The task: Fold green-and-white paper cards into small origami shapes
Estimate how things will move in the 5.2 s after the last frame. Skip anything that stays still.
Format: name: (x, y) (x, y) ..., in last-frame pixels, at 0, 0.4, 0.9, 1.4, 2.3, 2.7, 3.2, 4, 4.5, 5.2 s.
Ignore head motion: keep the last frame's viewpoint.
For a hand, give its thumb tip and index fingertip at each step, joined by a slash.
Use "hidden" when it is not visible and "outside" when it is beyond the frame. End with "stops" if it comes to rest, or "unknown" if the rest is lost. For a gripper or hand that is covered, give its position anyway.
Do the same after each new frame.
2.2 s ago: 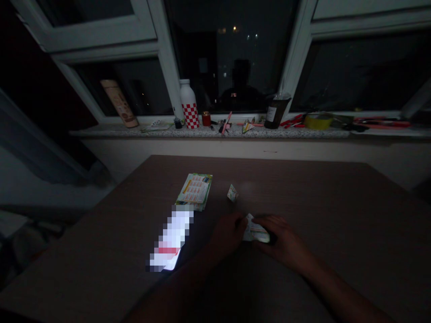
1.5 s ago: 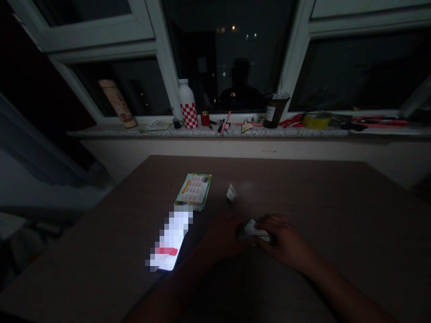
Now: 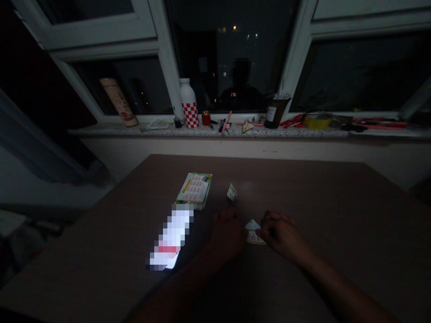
green-and-white folded paper card: (253, 232) (253, 232) (253, 232) (253, 232) (253, 233) (252, 232) (259, 232) (263, 225) stops
left hand: (246, 231)/(242, 229) (256, 233)/(241, 227) (246, 235)/(238, 229) (242, 234)/(236, 228) (235, 231)/(233, 231) (236, 231)/(235, 231) (245, 232)/(243, 230) (250, 223)/(250, 215) (252, 224)/(251, 224) (252, 226)/(250, 234)
right hand: (259, 232)/(264, 236) (259, 232)/(263, 236) (259, 232)/(264, 236) (256, 233)/(265, 237) (273, 235)/(279, 238) (258, 236)/(252, 217) (260, 228)/(261, 220) (266, 222)/(269, 213) stops

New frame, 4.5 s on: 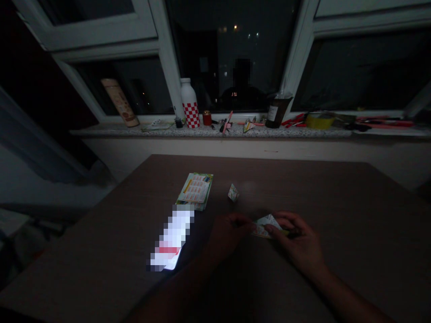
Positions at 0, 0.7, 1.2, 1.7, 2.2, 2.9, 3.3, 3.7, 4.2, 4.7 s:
green-and-white folded paper card: (267, 226) (268, 226) (267, 225) (260, 222) (252, 221) (253, 226) (255, 229) (255, 228) (257, 232) (259, 233)
left hand: (254, 225)/(252, 225) (253, 227)/(252, 235) (255, 227)/(252, 231) (252, 222)/(253, 228) (253, 222)/(256, 225) (254, 224)/(254, 231) (256, 228)/(257, 233) (256, 226)/(256, 232) (257, 231)/(257, 216) (257, 231)/(256, 213)
right hand: (269, 225)/(274, 216) (267, 224)/(274, 215) (268, 224)/(274, 213) (268, 223)/(273, 211) (267, 228)/(265, 222) (265, 226)/(259, 227) (266, 227)/(270, 241) (265, 226)/(273, 249) (268, 229)/(260, 217) (266, 226)/(260, 222)

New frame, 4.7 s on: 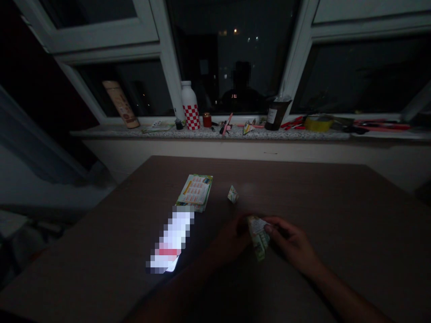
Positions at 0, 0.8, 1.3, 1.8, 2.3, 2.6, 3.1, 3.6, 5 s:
green-and-white folded paper card: (259, 235) (255, 232) (253, 230) (251, 229) stops
left hand: (256, 233)/(256, 215) (246, 240)/(247, 229) (247, 242)/(244, 228) (248, 241)/(245, 233) (247, 240)/(245, 234) (245, 238)/(245, 234) (247, 235)/(246, 233) (245, 230)/(245, 232) (245, 228)/(244, 229)
right hand: (266, 227)/(259, 224) (262, 228)/(255, 221) (260, 242)/(252, 234) (260, 241)/(252, 237) (260, 239)/(250, 236) (259, 239)/(249, 233) (257, 235)/(249, 233) (258, 234)/(250, 232) (255, 231)/(248, 225)

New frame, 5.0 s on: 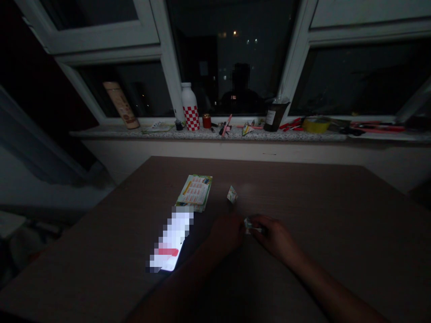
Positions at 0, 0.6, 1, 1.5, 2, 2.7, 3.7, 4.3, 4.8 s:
green-and-white folded paper card: (250, 226) (250, 226) (250, 227) (250, 226) (250, 227) (249, 225) (247, 226) (249, 227) (262, 224)
left hand: (244, 227)/(243, 228) (244, 227)/(243, 228) (244, 227)/(242, 228) (244, 227)/(242, 229) (245, 228)/(243, 228) (247, 230)/(244, 224) (233, 229)/(234, 226) (233, 229)/(235, 229) (245, 223)/(244, 223)
right hand: (254, 230)/(248, 224) (255, 231)/(249, 225) (258, 231)/(251, 225) (260, 231)/(252, 222) (268, 232)/(261, 222) (260, 229)/(259, 232) (259, 230)/(256, 227) (254, 235)/(250, 219) (259, 229)/(261, 220)

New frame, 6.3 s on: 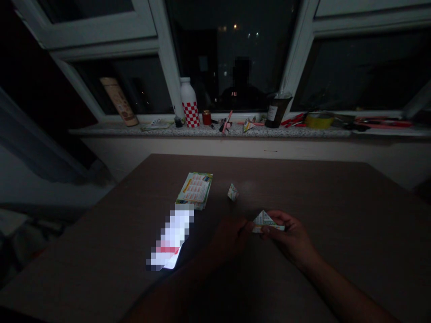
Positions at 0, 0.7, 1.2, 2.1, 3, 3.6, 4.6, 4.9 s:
green-and-white folded paper card: (264, 223) (264, 220) (260, 218) (250, 225) (252, 228) (251, 224) (255, 214) (255, 215)
left hand: (252, 225)/(249, 238) (254, 224)/(252, 242) (251, 221)/(252, 240) (256, 224)/(257, 237) (259, 229)/(258, 243) (254, 224)/(253, 236) (245, 220)/(244, 216) (245, 221)/(244, 217)
right hand: (264, 229)/(264, 219) (261, 229)/(263, 215) (270, 221)/(272, 207) (267, 227)/(261, 222) (265, 230)/(269, 244) (270, 227)/(265, 225) (266, 221)/(266, 225) (264, 223)/(263, 222)

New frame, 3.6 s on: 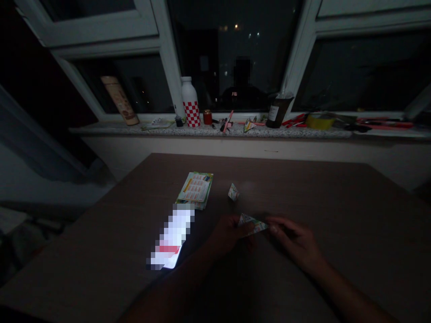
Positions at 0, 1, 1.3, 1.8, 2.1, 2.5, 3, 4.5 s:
green-and-white folded paper card: (252, 224) (256, 214) (256, 215) (255, 216) (255, 217) (256, 218) (264, 223) (273, 248)
left hand: (256, 224)/(254, 236) (246, 220)/(245, 216) (246, 221)/(245, 217) (245, 220)/(244, 217) (246, 219)/(244, 217) (248, 221)/(247, 220) (260, 236)/(260, 231) (267, 245)/(262, 243)
right hand: (271, 227)/(266, 225) (268, 221)/(267, 225) (265, 223)/(264, 222) (264, 225)/(262, 223) (263, 226)/(262, 224) (264, 225)/(262, 224) (267, 226)/(265, 224) (261, 249)/(270, 260)

